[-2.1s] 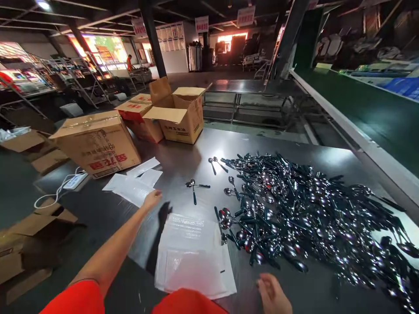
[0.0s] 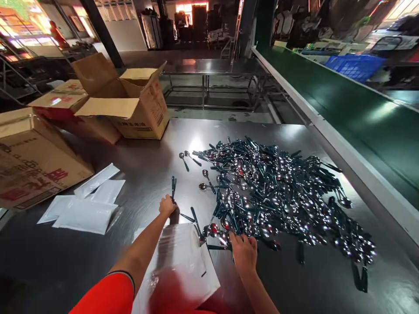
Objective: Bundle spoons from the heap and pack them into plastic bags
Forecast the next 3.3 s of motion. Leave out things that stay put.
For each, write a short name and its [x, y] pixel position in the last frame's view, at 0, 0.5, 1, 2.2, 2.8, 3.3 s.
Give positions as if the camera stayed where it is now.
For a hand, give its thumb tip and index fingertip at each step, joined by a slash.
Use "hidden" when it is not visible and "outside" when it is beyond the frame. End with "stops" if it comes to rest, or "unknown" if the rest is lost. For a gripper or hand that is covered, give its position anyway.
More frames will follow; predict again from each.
bundle of dark-handled spoons: [174, 199] [177, 209] hidden [174, 236] [191, 288] [164, 249]
right hand: [237, 239]/[229, 233] [221, 237]/[222, 232] [232, 239]/[225, 235] [231, 246]/[227, 243] [203, 284]/[199, 281] [213, 227]/[212, 228]

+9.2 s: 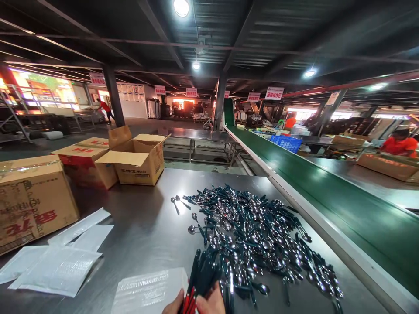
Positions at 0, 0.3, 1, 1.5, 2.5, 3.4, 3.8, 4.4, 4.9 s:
bundle of dark-handled spoons: [199, 283] [208, 300] [195, 302] [186, 301] outside [153, 298] [159, 297] [169, 294] [180, 307]
dark-handled spoon: hidden hidden hidden hidden hidden [229, 287] [230, 302] outside outside
right hand: [201, 297]/[204, 269] [205, 295]/[199, 278] [187, 302]/[185, 290] [212, 294]/[212, 297] [208, 293]/[203, 292] [226, 300]/[224, 301] outside/[227, 309] [227, 303]/[221, 307] [206, 294]/[208, 293]

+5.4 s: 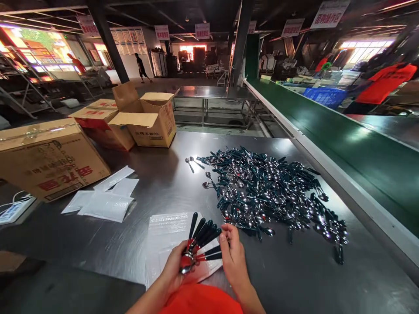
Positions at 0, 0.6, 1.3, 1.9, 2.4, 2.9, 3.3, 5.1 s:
white plastic bag: [204, 266] [204, 266] [204, 266] [204, 266] [204, 266] [204, 266] [204, 266] [229, 255]
bundle of dark-handled spoons: [199, 242] [201, 250] [202, 252] [207, 254] [209, 249] [202, 253] [206, 254] [244, 247]
left hand: [192, 240]/[195, 247] [193, 242]/[196, 248] [196, 240]/[198, 251] [201, 246]/[198, 256] unknown
right hand: [222, 235]/[220, 230] [218, 233]/[216, 232] [218, 234]/[214, 238] [216, 238]/[216, 218] [220, 229]/[220, 228] [208, 242]/[210, 248] [217, 237]/[222, 246] [265, 251]/[267, 262]

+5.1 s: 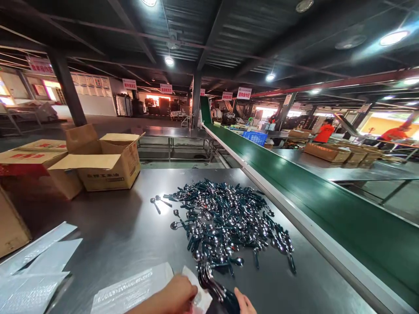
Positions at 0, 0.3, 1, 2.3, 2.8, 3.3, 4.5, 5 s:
white plastic bag: [196, 295] [194, 299] outside [199, 282] [201, 292] [203, 300] [208, 278] [194, 251]
bundle of dark-handled spoons: [216, 288] [216, 286] [215, 278] hidden hidden hidden hidden hidden
left hand: [189, 309]/[192, 306] [184, 308]/[185, 312] [212, 308]/[217, 313] unknown
right hand: [235, 283]/[239, 297] [231, 277]/[235, 290] [217, 274]/[219, 250] [215, 286]/[205, 287] unknown

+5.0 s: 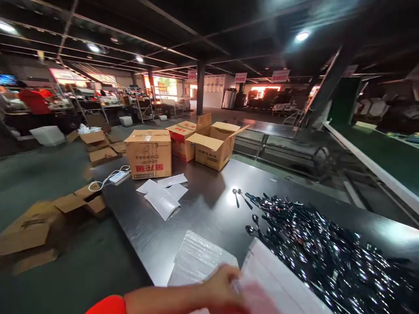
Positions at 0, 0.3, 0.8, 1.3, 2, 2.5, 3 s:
white plastic bag: [275, 286] [182, 195] [175, 188] stops
bundle of dark-handled spoons: hidden hidden outside outside outside [259, 292] [256, 309]
left hand: [245, 300]/[234, 275] [174, 201]/[174, 206] [196, 309]/[211, 263] outside/[209, 264] [222, 310]/[223, 261] [263, 286]/[256, 255] [258, 277]/[248, 241]

